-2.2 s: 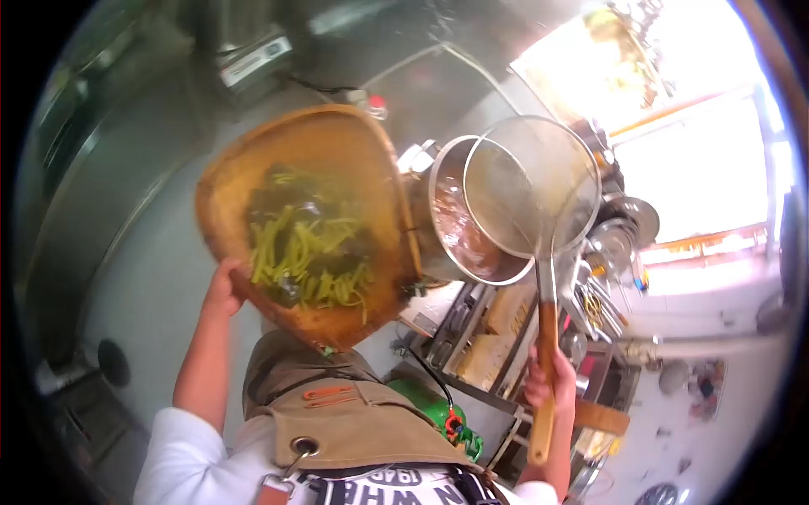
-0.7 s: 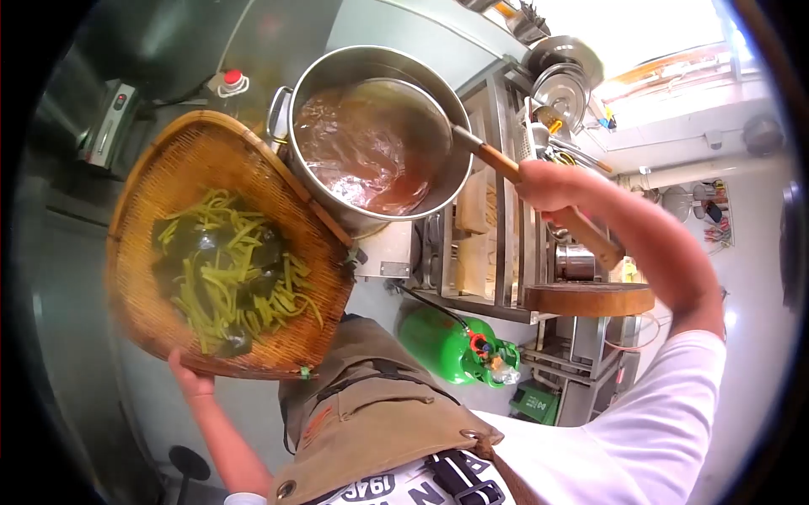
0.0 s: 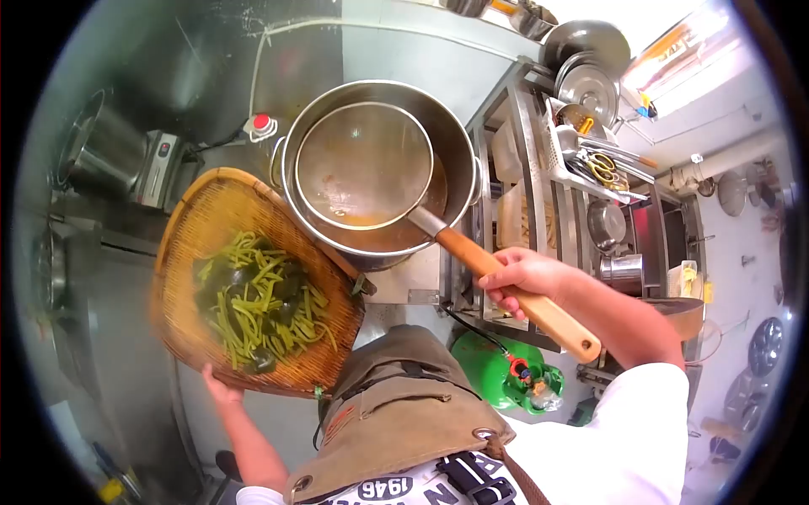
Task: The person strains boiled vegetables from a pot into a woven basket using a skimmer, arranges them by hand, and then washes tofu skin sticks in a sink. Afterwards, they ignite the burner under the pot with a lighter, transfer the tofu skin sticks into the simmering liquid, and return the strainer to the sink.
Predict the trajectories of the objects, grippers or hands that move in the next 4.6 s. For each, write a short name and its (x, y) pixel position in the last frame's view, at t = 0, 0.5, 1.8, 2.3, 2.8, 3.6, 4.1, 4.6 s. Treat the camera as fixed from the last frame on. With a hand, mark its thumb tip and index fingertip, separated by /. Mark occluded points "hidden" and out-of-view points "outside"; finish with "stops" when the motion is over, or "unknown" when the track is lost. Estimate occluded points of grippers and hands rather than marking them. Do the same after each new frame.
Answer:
mesh skimmer with wooden handle: (411, 212) (325, 225) (406, 130) (411, 159) (399, 152) (399, 163) (383, 207) (401, 202)
left hand: (205, 362)/(216, 351) (205, 360)/(215, 347) (218, 368)/(225, 357) (219, 370)/(224, 361) (215, 368)/(221, 359) (216, 373)/(221, 364) (214, 374)/(218, 367) (214, 368)/(216, 358)
right hand: (484, 286)/(488, 286) (368, 258)/(356, 276) (516, 196)/(504, 171) (534, 200)/(517, 178) (463, 212)/(468, 186) (462, 146)/(469, 138) (425, 238)/(439, 244) (449, 252)/(436, 273)

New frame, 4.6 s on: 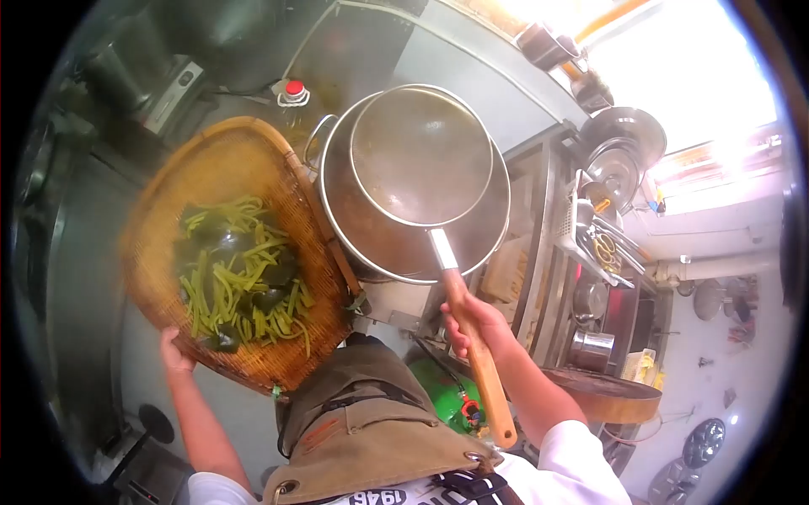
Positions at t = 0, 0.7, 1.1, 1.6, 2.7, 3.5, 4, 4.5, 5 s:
woven bamboo basket: (236, 255) (227, 263) (194, 274) (187, 339) (278, 488) outside outside outside outside
mesh skimmer with wooden handle: (436, 230) (411, 227) (411, 227) hidden hidden hidden hidden hidden hidden
boiled kelp and green vegetable strips: (240, 274) (244, 272) (230, 279) (218, 319) (280, 453) (267, 477) (288, 488) stops
metal tongs: hidden hidden hidden hidden outside outside outside outside (260, 481)
left hand: (171, 331)/(176, 319) (164, 307)/(175, 290) (151, 331)/(157, 314) (224, 421)/(216, 410) (300, 476)/(301, 472) outside outside stops
right hand: (469, 295)/(448, 311) (329, 282)/(330, 275) (303, 313)/(300, 288) (259, 255)/(241, 237) (211, 464)/(211, 459) outside outside unknown

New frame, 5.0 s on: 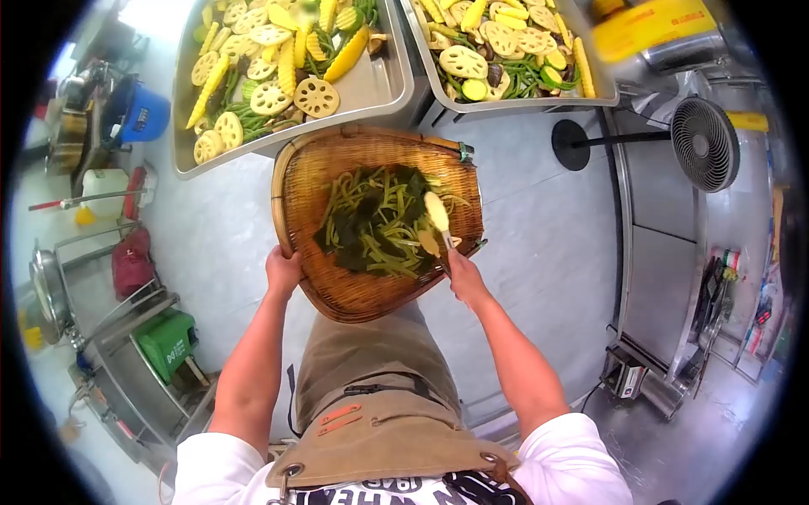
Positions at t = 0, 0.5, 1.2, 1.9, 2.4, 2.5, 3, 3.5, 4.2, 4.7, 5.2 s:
boiled kelp and green vegetable strips: (383, 221) (381, 221) (367, 207) (381, 210) (384, 210) (385, 209) (383, 211) (380, 209) (385, 217) stops
metal tongs: (441, 234) (412, 245) (354, 213) (414, 216) (437, 225) (440, 230) (371, 258) (358, 239) (434, 239) (452, 224) (407, 271)
right hand: (445, 255)/(445, 243) (419, 264)/(426, 267) (359, 235)/(364, 218) (421, 240)/(425, 232) (443, 242)/(447, 230) (451, 256)/(454, 245) (390, 281)/(397, 260) (366, 270)/(374, 251) (451, 269)/(454, 250) (452, 244)/(456, 223) (406, 300)/(438, 272)

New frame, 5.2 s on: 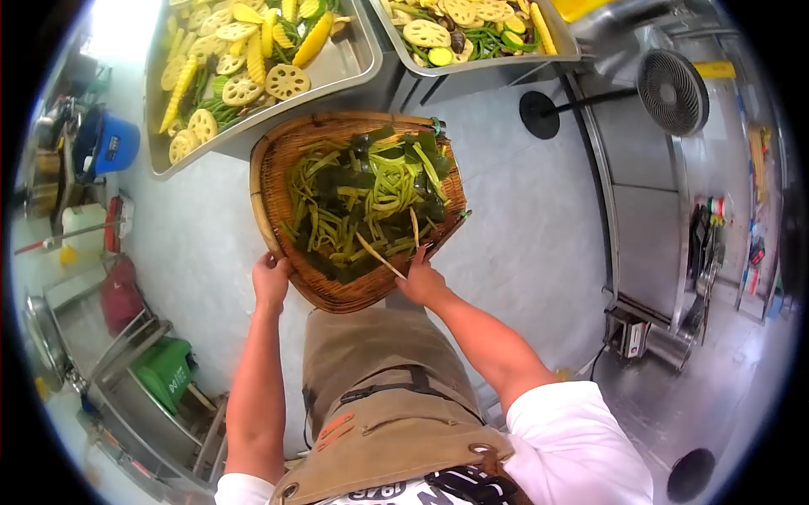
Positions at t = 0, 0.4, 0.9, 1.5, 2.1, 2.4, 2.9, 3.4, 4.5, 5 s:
woven bamboo basket: (355, 210) (351, 210) (363, 214) (389, 241) (389, 241) (389, 241) (389, 241) (389, 241) (389, 241) hidden
metal tongs: (397, 250) (399, 236) (407, 234) hidden hidden hidden hidden hidden hidden hidden
left hand: (284, 260)/(281, 252) (284, 269)/(280, 259) (289, 272)/(283, 263) (321, 321)/(306, 309) (392, 352)/(384, 342) (370, 378)/(365, 371) (372, 452)/(356, 443) (392, 458)/(392, 452) (304, 494)/(306, 491) (317, 471)/(317, 468)
right hand: (400, 280)/(427, 247) (396, 277)/(425, 243) (411, 305)/(446, 284) (393, 431)/(373, 423) (310, 458)/(299, 433) (277, 445)/(270, 431) (280, 452)/(277, 447) (297, 466)/(287, 453) (250, 476)/(248, 463) (238, 452)/(236, 449)

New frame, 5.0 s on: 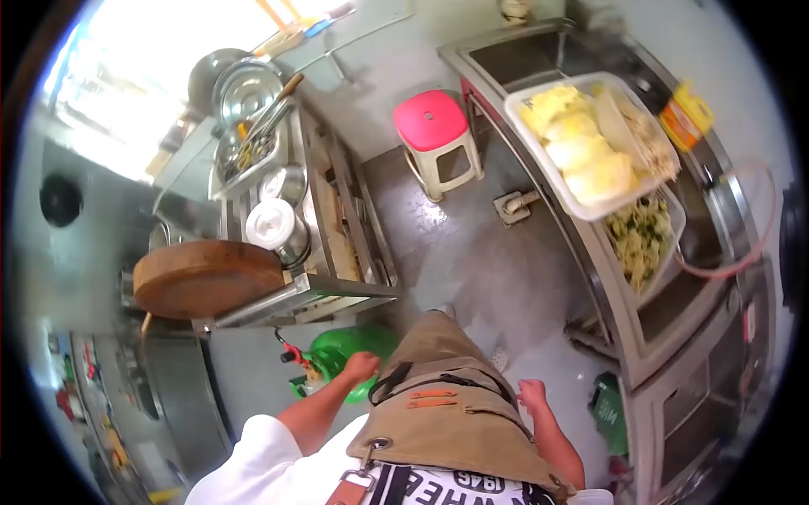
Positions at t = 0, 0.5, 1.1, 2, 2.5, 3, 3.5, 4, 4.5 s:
clear plastic tub: hidden hidden hidden (331, 176) (360, 185) (412, 210) (530, 345) (669, 449) (701, 413)
tofu skin sticks: hidden hidden hidden (332, 174) (361, 180) (417, 203) (533, 345) (663, 455) (702, 406)
left hand: (377, 364)/(376, 367) (379, 338)/(381, 346) (359, 240)/(362, 248) (353, 199)/(340, 197) (321, 200)/(321, 207) (358, 196)/(354, 200) (451, 285)/(449, 281) (638, 425)/(634, 418) (684, 395)/(686, 386)
right hand: (520, 383)/(517, 391) (415, 232)/(418, 236) (327, 201)/(326, 206) (351, 163)/(357, 162) (393, 165)/(394, 164) (461, 215)/(463, 211) (589, 379)/(591, 370) (705, 448)/(697, 447) (725, 418)/(732, 413)

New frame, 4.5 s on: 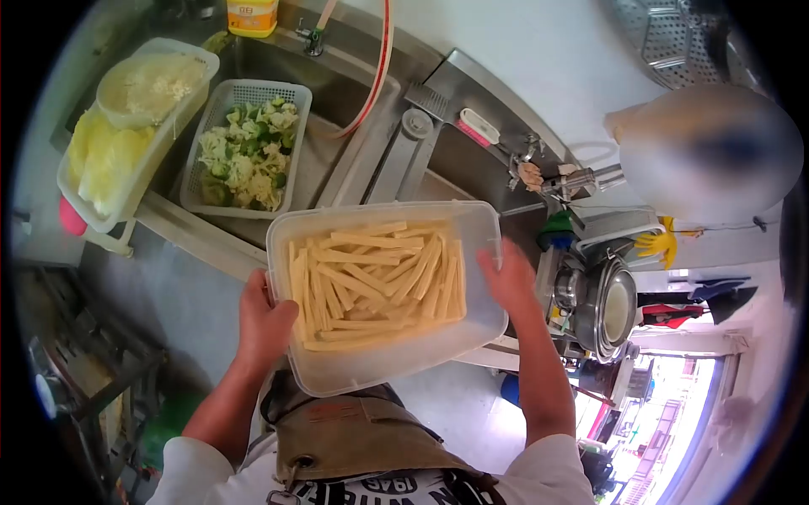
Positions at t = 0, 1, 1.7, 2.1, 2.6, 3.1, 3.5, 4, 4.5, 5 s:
clear plastic tub: (386, 294) (384, 297) (369, 294) (355, 305) (390, 289) (311, 247) (279, 252) (359, 261) (390, 275) (428, 289)
tofu skin sticks: (377, 285) (374, 302) (360, 276) (366, 277) (379, 307) (317, 247) (280, 253) (369, 274) (393, 280) (432, 284)
round white plastic colander: (617, 309) (617, 309) (617, 309) (617, 309) (617, 309) (617, 309) (612, 307) (656, 305) (523, 229) (485, 244)
left hand: (289, 305)/(285, 291) (287, 319)/(278, 303) (281, 314)/(273, 304) (281, 321)/(271, 312) (289, 333)/(277, 310) (226, 295)/(217, 289) (196, 294)/(204, 306) (279, 332)/(277, 323) (298, 338)/(291, 316) (360, 359)/(346, 325)
right hand: (483, 258)/(498, 242) (343, 312)/(321, 290) (335, 327)/(315, 310) (383, 283)/(384, 265) (400, 298)/(389, 280) (607, 268)/(609, 261) (616, 328)/(617, 331) (645, 342)/(652, 339) (544, 276)/(537, 261) (511, 295)/(523, 266)

